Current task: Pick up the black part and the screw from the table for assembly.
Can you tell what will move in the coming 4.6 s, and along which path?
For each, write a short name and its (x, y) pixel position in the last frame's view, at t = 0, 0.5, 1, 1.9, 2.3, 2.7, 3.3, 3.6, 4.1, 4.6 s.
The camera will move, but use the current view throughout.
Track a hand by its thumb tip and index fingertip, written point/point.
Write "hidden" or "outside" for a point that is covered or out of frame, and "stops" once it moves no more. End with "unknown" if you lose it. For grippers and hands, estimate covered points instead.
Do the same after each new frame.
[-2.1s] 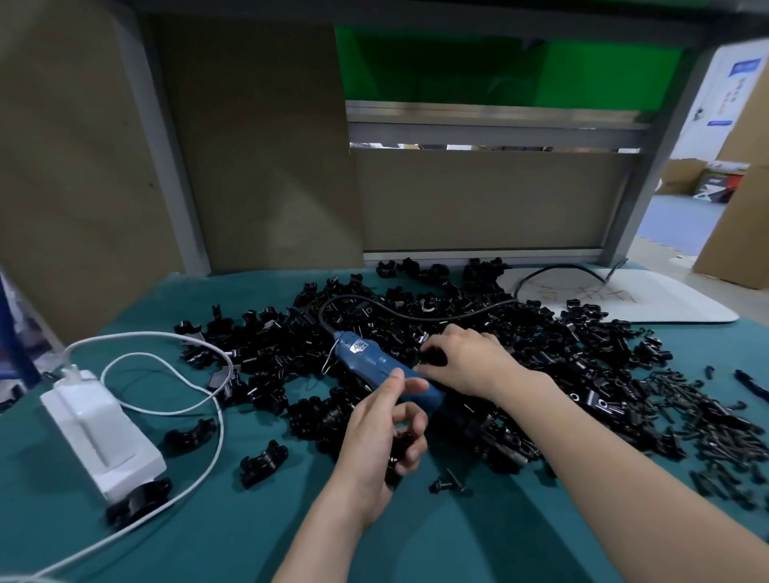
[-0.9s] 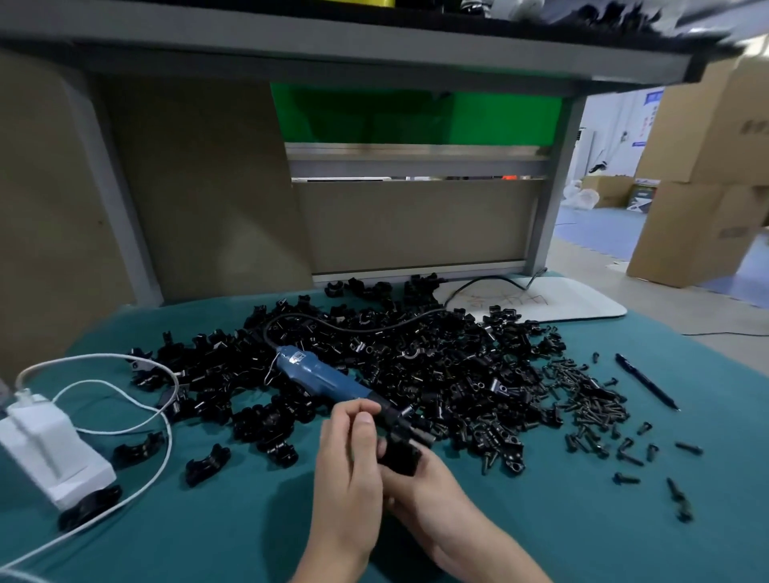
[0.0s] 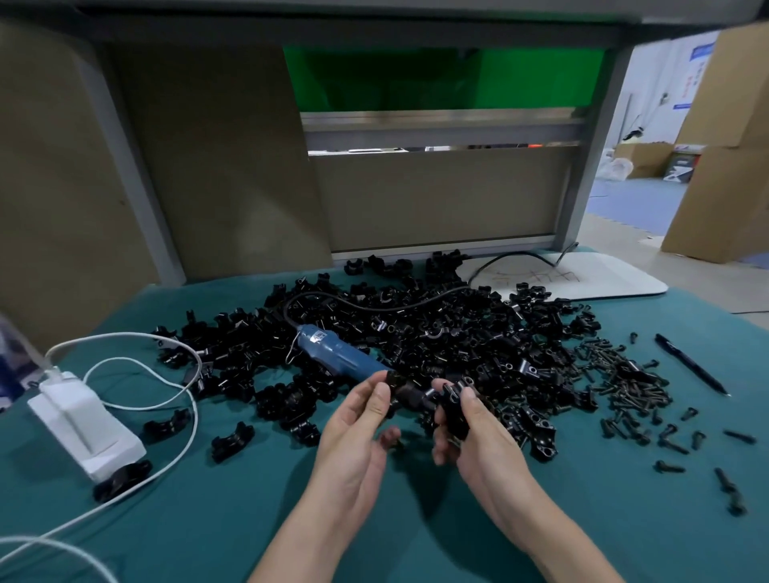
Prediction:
black clamp bracket: (452, 410) (432, 418) (437, 411) (447, 410) (448, 409) (449, 409) (533, 402) (506, 415) (478, 436) (474, 440)
black clamp cap: (387, 387) (390, 388) (404, 397) (426, 405) (429, 406) (433, 407) (520, 404) (494, 416) (463, 437) (458, 440)
dark screw: hidden hidden hidden hidden hidden hidden hidden (394, 441) (416, 425) (441, 424)
left hand: (388, 391)/(390, 376) (405, 388)/(407, 377) (415, 400)/(417, 373) (439, 420)/(438, 384) (445, 424)/(434, 393) (454, 425)/(436, 395) (400, 418)/(395, 412) (414, 441)/(403, 427) (434, 421)/(441, 434) (430, 422)/(442, 418)
right hand: (464, 384)/(423, 387) (434, 400)/(403, 404) (440, 394)/(415, 393) (439, 406)/(425, 382) (439, 401)/(428, 378) (444, 399)/(430, 379) (550, 388)/(527, 372) (516, 401)/(496, 382) (469, 419)/(457, 397) (459, 424)/(447, 406)

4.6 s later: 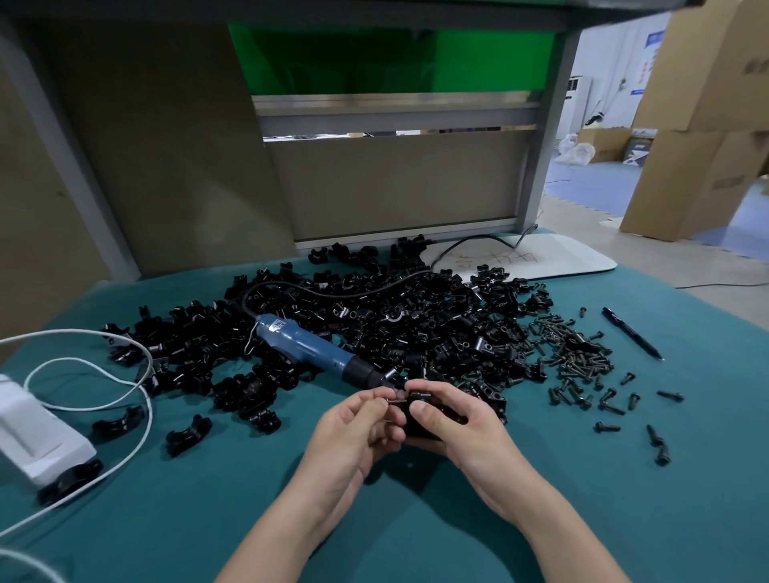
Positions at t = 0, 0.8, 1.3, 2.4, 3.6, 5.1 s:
black clamp cap: (411, 416) (408, 415) (405, 418) (404, 423) (421, 403) (419, 411)
dark screw: (395, 402) (399, 403) (396, 404) (394, 407) (419, 381) (417, 388)
dark screw: (353, 431) (353, 431) (353, 431) (353, 431) (353, 431) (375, 428)
left hand: (385, 401)/(396, 396) (393, 397)/(404, 410) (395, 409)/(400, 401) (395, 412)/(395, 419) (328, 381)/(324, 396) (408, 406)/(407, 413)
right hand: (412, 401)/(401, 385) (408, 408)/(400, 385) (405, 413)/(395, 394) (402, 420)/(392, 399) (436, 386)/(419, 374) (426, 392)/(413, 378)

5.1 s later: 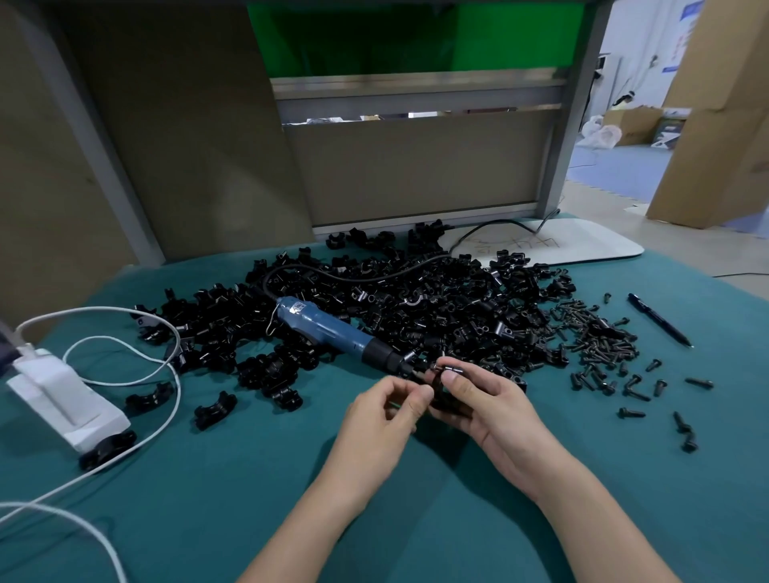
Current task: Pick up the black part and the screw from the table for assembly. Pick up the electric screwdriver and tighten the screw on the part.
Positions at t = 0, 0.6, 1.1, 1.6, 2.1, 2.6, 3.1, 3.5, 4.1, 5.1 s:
blue electric screwdriver: (340, 335) (340, 335) (340, 335) (340, 335) (341, 336) (359, 296) (353, 280) (357, 294) stops
black clamp bracket: (449, 393) (447, 396) (447, 393) (445, 395) (483, 367) (485, 362) (476, 362) stops
black clamp cap: (439, 392) (436, 394) (433, 393) (434, 394) (472, 368) (474, 364) (467, 363) stops
dark screw: (395, 406) (399, 412) (420, 403) (425, 405) (437, 389) (448, 374) (458, 361) (461, 360) (459, 364) (462, 368)
left hand: (427, 387)/(426, 393) (430, 393)/(425, 406) (427, 398)/(426, 419) (431, 408)/(428, 403) (347, 315)/(338, 344) (365, 284)/(363, 277) (361, 244)/(356, 256) (363, 258)/(360, 272) (367, 275)/(360, 285) (371, 270)/(362, 277)
right hand: (446, 373)/(432, 360) (443, 376)/(428, 365) (436, 377)/(426, 359) (443, 380)/(427, 366) (489, 354)/(473, 343) (486, 347)/(476, 339) (479, 349)/(466, 338) (479, 347)/(470, 337) (479, 348)/(469, 339) (480, 350)/(467, 342)

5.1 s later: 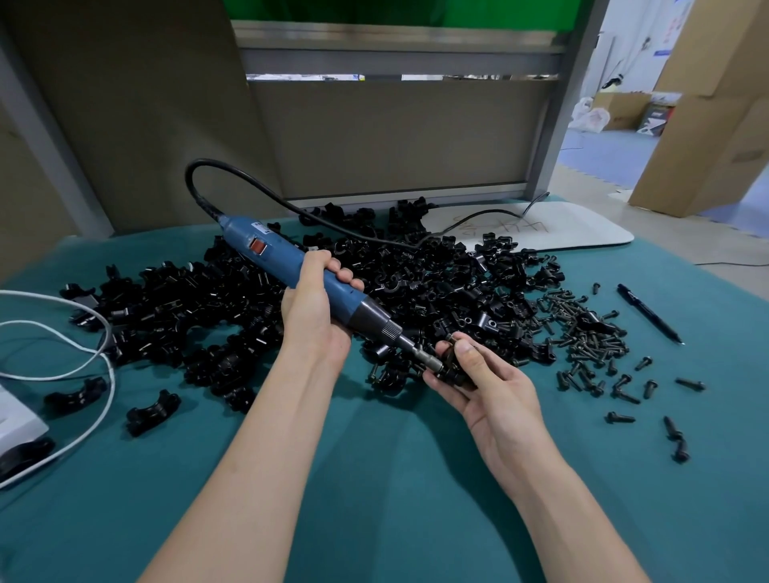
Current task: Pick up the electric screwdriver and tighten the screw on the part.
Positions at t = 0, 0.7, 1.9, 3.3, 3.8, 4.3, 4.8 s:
blue electric screwdriver: (324, 287) (328, 287) (309, 312) (301, 309) (304, 311) (307, 313) (305, 320)
black clamp cap: (448, 367) (450, 365) (437, 347) (426, 357) stops
dark screw: hidden hidden (427, 334) (417, 344) (420, 344) (422, 345) (419, 351)
left hand: (341, 253)/(329, 261) (346, 256)/(333, 266) (309, 280)/(305, 291) (302, 278)/(298, 287) (304, 280)/(301, 289) (306, 283)/(302, 291) (307, 294)/(302, 298)
right hand: (461, 348)/(447, 338) (465, 347)/(453, 336) (426, 349)/(431, 324) (419, 362)/(416, 337) stops

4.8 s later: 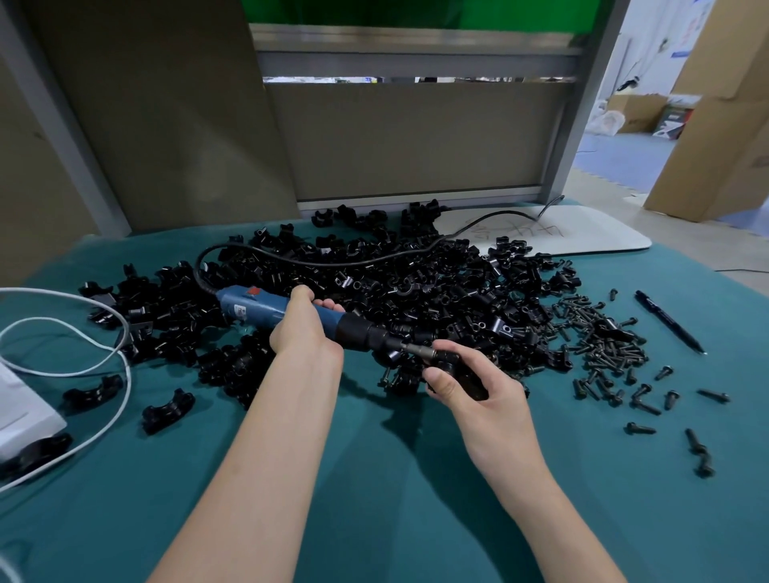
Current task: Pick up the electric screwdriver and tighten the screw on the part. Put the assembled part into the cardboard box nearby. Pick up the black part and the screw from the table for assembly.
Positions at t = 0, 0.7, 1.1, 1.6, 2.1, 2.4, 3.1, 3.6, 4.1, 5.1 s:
blue electric screwdriver: (318, 322) (316, 320) (302, 331) stops
black clamp bracket: (459, 374) (448, 384) (448, 403) (517, 488) outside hidden hidden hidden hidden hidden
black clamp cap: (441, 364) (434, 382) (430, 401) (498, 483) hidden hidden hidden hidden hidden hidden
left hand: (320, 296)/(316, 300) (305, 279)/(296, 284) (443, 416)/(428, 368) (535, 495)/(522, 451) outside outside (267, 375)/(196, 336) (256, 350)/(235, 329) (256, 347)/(239, 330) (248, 329)/(233, 314)
right hand: (432, 369)/(432, 342) (455, 355)/(431, 349) (460, 355)/(446, 344) (544, 447)/(520, 445) outside outside (348, 311)/(358, 287) (349, 302)/(347, 297) (351, 298)/(346, 296) (343, 300)/(339, 298)

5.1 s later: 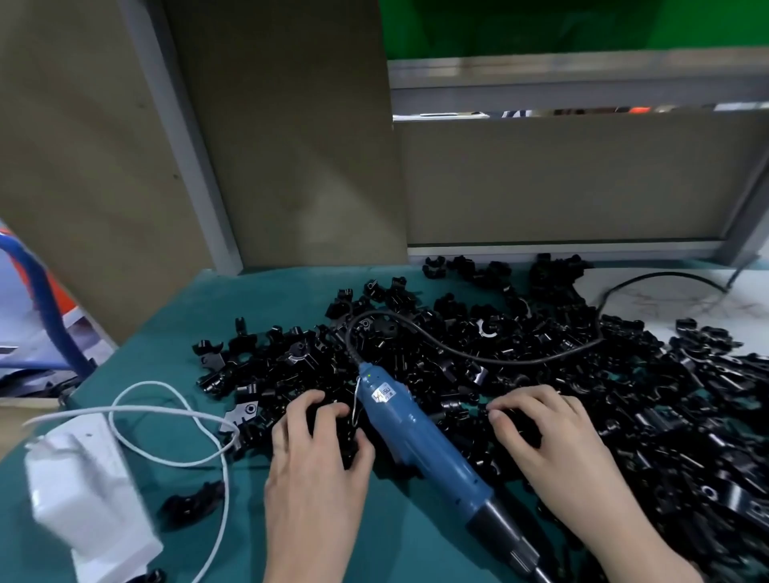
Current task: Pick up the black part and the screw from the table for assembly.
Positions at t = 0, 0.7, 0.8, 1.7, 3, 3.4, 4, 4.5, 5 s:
black clamp bracket: hidden (412, 346) (441, 340) (513, 382) (480, 385) (513, 393) (485, 396) (466, 399) (483, 386)
black clamp cap: (345, 439) (331, 427) (329, 424) (295, 362) (447, 392) (413, 340) (431, 355) (440, 379) (464, 379)
left hand: (366, 435)/(350, 412) (351, 421)/(335, 413) (351, 418)/(338, 409) (258, 322)/(297, 344) (472, 394)/(479, 369) (419, 356)/(426, 343) (430, 367)/(453, 358) (437, 379)/(445, 354) (466, 388)/(479, 363)
right hand: (490, 416)/(481, 408) (397, 348)/(396, 340) (419, 344)/(412, 338) (511, 379)/(493, 363) (481, 395)/(458, 365) (528, 366)/(475, 365) (494, 381)/(456, 366) (465, 383)/(456, 372) (492, 381)/(472, 357)

